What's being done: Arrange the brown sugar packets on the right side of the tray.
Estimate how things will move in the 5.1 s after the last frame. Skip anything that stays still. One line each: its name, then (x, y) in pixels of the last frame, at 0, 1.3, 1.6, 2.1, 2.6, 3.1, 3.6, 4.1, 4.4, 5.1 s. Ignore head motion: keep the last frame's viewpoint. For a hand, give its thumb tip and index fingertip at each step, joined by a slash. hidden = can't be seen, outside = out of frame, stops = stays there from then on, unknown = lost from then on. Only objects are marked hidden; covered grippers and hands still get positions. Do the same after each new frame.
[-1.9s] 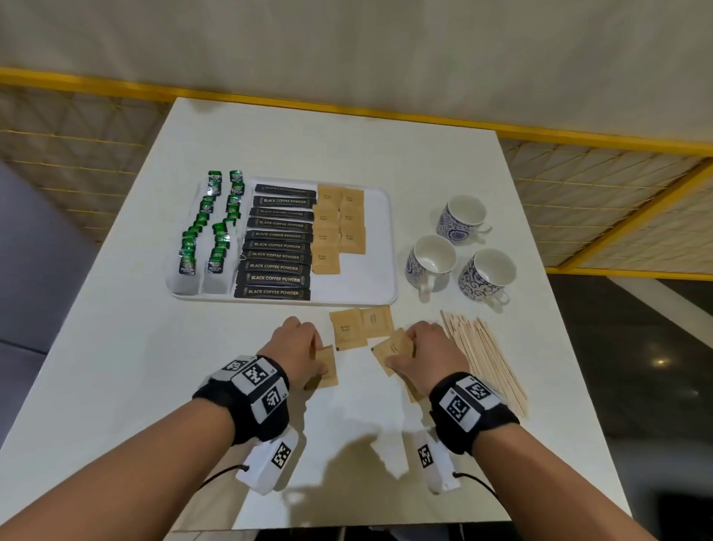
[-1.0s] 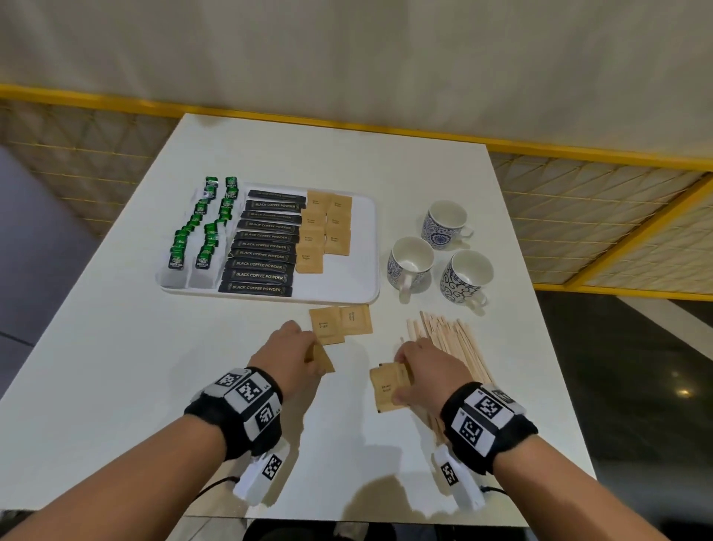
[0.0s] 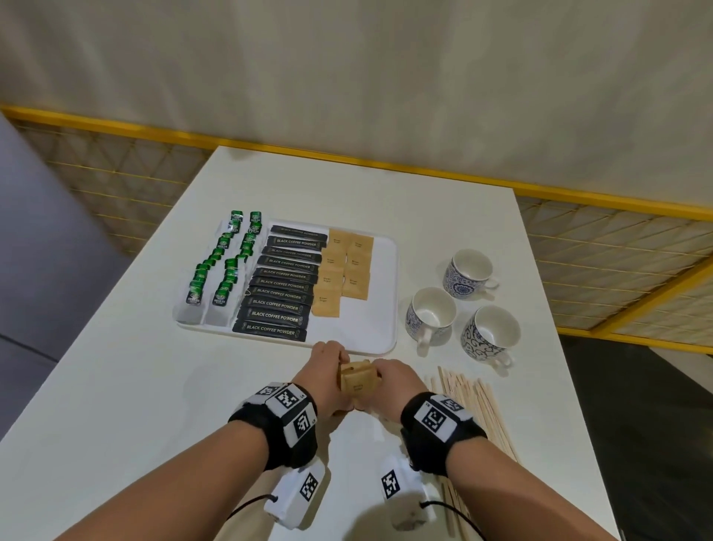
brown sugar packet: hidden (277, 318) (286, 315) (293, 315) (287, 311) (305, 297) (322, 313) (322, 314) (318, 314) hidden
brown sugar packet: (358, 379) (268, 348) (277, 344) (283, 344) (282, 346) (267, 350) (263, 340) (272, 336) (273, 332) (275, 320)
left hand: (352, 403)/(347, 360) (275, 332)/(278, 328) (284, 328)/(288, 326) (290, 328)/(294, 325) (293, 331)/(292, 329) (277, 335)/(277, 336) (270, 327)/(272, 327) (275, 326)/(280, 324) (270, 328)/(280, 321) (281, 312)/(284, 309)
right hand: (358, 398)/(364, 396) (368, 298)/(362, 304) (367, 297)/(361, 303) (369, 298)/(369, 309) (292, 309)/(297, 308) (324, 293)/(321, 289) (333, 291)/(324, 293) (321, 323)/(324, 307) (321, 321)/(319, 307) (299, 326)/(303, 315)

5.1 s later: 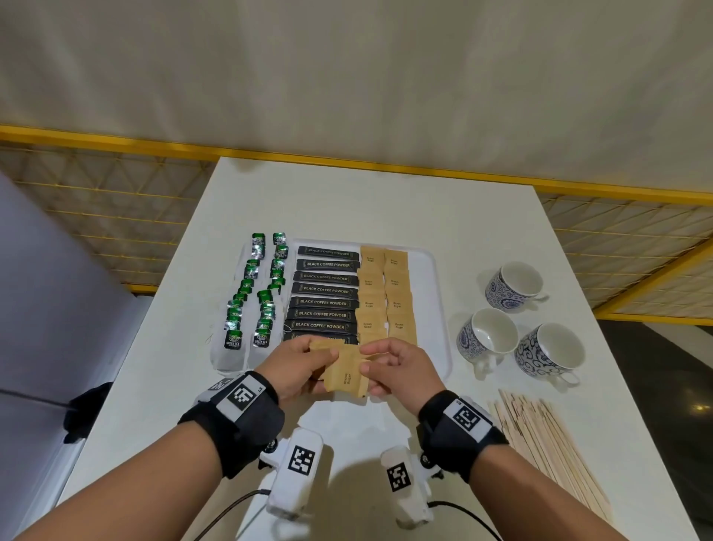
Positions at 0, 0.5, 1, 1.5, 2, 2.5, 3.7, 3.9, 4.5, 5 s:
brown sugar packet: (349, 374) (356, 383) (409, 353) (403, 352) (399, 348) (402, 337) stops
brown sugar packet: (331, 363) (335, 357) (329, 347) (330, 350) (331, 353) (337, 360) (339, 351) (358, 363) (406, 361) (405, 361)
brown sugar packet: hidden hidden hidden hidden hidden (357, 378) (371, 362) stops
left hand: (336, 353)/(338, 349) (345, 369)/(338, 350) (332, 354)/(329, 340) (332, 354)/(329, 340) (324, 361)/(331, 345) (345, 365)/(340, 358) (325, 350)/(327, 343) (347, 360)/(350, 358) (372, 350)/(376, 341) (358, 321)/(359, 302)
right hand: (359, 367)/(360, 354) (357, 368)/(353, 360) (425, 353)/(415, 338) (418, 347)/(424, 330) (398, 355)/(401, 334) (358, 355)/(353, 350) (380, 346)/(381, 339) (365, 363)/(361, 363) (413, 357)/(416, 356) (426, 340)/(426, 311)

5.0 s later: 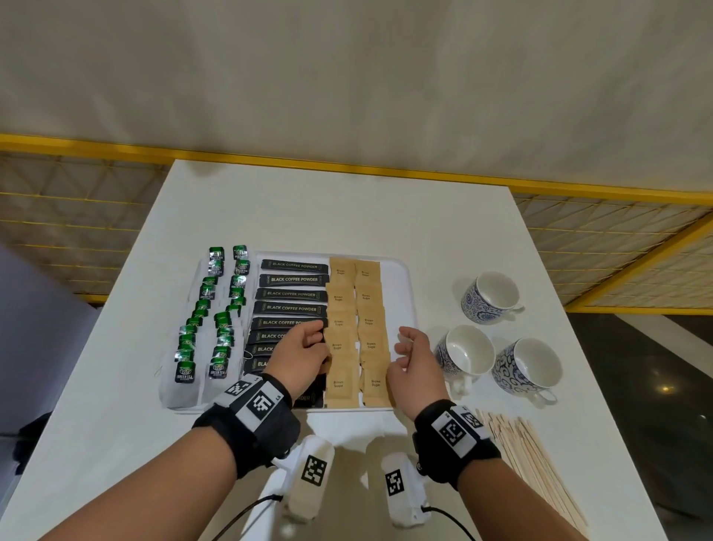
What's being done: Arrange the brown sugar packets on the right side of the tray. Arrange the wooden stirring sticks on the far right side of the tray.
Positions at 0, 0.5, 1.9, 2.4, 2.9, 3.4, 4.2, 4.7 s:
bunch of wooden stirring sticks: (538, 463) (538, 463) (538, 463) (525, 498) (484, 487) (481, 486) (477, 477) (503, 498)
bunch of wooden stirring sticks: (513, 455) (513, 455) (513, 455) (519, 517) (495, 529) outside outside outside
left hand: (325, 345)/(326, 322) (329, 340)/(328, 320) (491, 510)/(500, 506) (534, 512)/(465, 453) (479, 515)/(434, 457) (481, 522)/(435, 463) (413, 515)/(370, 462) (481, 526)/(485, 469)
right hand: (399, 362)/(399, 329) (396, 351)/(392, 320) (562, 497)/(564, 461) (543, 511)/(549, 456) (498, 534)/(503, 456) (491, 528)/(496, 456) (499, 520)/(488, 455) outside/(514, 462)

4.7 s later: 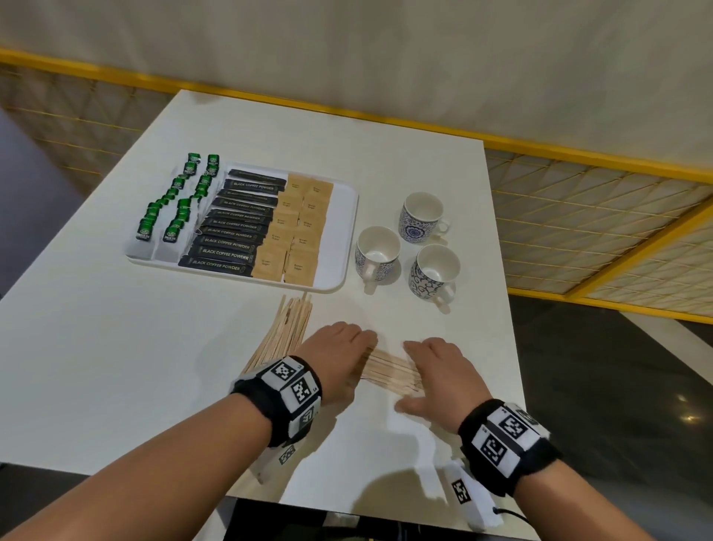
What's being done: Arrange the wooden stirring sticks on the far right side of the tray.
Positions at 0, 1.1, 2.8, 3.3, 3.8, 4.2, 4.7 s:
bunch of wooden stirring sticks: (389, 371) (378, 363) hidden hidden (359, 335) (326, 330) (318, 330)
left hand: (355, 378)/(373, 340) (360, 357)/(361, 334) (361, 339)/(353, 314) (349, 336)/(346, 312) (349, 332)/(342, 327) (305, 348)/(305, 295) (311, 325)/(312, 316)
right hand: (393, 404)/(401, 341) (391, 376)/(392, 360) (324, 301)/(316, 313) (330, 299)/(322, 310) (351, 343)/(354, 324) (345, 346)/(355, 336) (319, 347)/(326, 336)

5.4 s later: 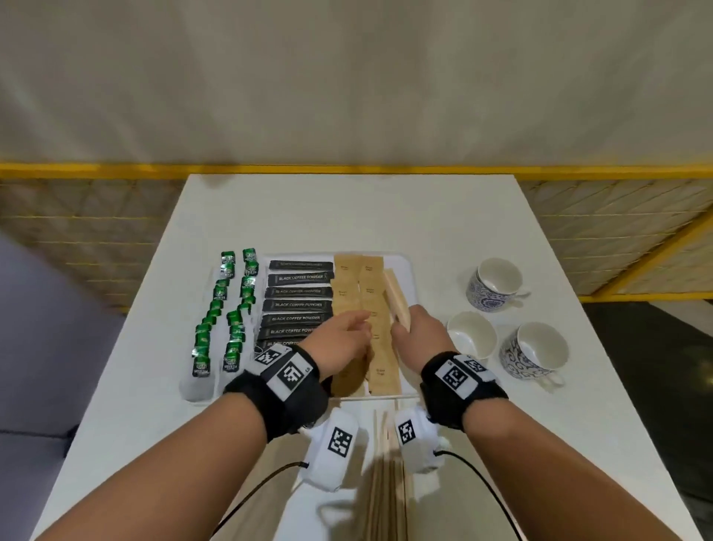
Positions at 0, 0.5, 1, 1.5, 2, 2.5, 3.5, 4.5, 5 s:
bunch of wooden stirring sticks: (398, 301) (394, 277) (397, 280) (394, 288) (397, 284) (399, 288) (399, 300) stops
bunch of wooden stirring sticks: (385, 480) (385, 480) (385, 480) (385, 480) (385, 480) (385, 480) (394, 467) (386, 470) (383, 462)
left hand: (370, 335)/(368, 313) (391, 294)/(404, 276) (389, 296)/(393, 285) (388, 291)/(394, 278) (387, 296)/(403, 280) (383, 297)/(388, 279) outside/(392, 509) (380, 526)/(376, 480) (378, 497)/(375, 460)
right hand: (395, 322)/(402, 321) (400, 300)/(402, 294) (395, 298)/(407, 295) (399, 327)/(403, 305) (403, 323)/(404, 303) (405, 328)/(393, 303) (408, 526)/(432, 514) (419, 513)/(410, 482) (414, 494)/(400, 467)

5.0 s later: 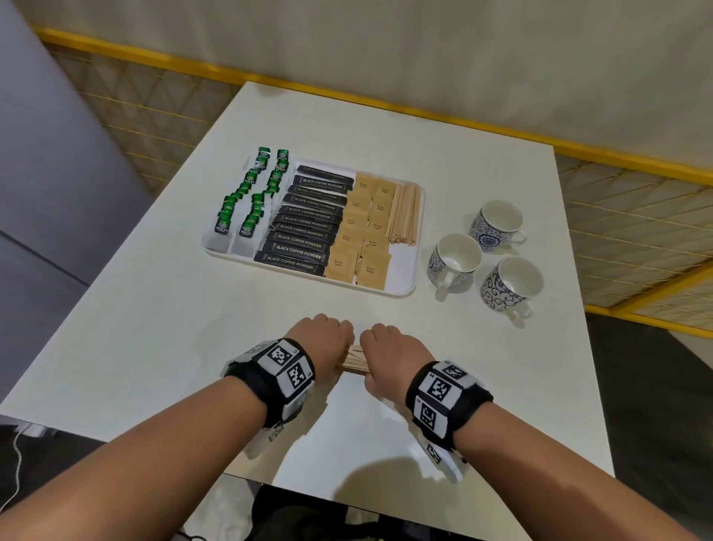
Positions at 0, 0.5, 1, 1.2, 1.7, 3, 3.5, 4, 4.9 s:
bunch of wooden stirring sticks: (355, 359) (354, 357) (352, 352) (353, 352) (351, 347) (352, 326) (349, 307) hidden hidden
left hand: (342, 356)/(346, 333) (342, 349)/(344, 330) (340, 344)/(341, 330) (338, 347)/(336, 337) (332, 347)/(337, 332) (356, 337)/(355, 325) (350, 326)/(339, 332) (325, 325)/(322, 308) (327, 351)/(319, 336)
right hand: (371, 363)/(367, 343) (381, 386)/(371, 358) (370, 352)/(363, 340) (365, 353)/(362, 338) (364, 350)/(366, 338) (372, 318)/(371, 318) (351, 283)/(372, 285) (289, 286)/(282, 290) (306, 300)/(288, 286)

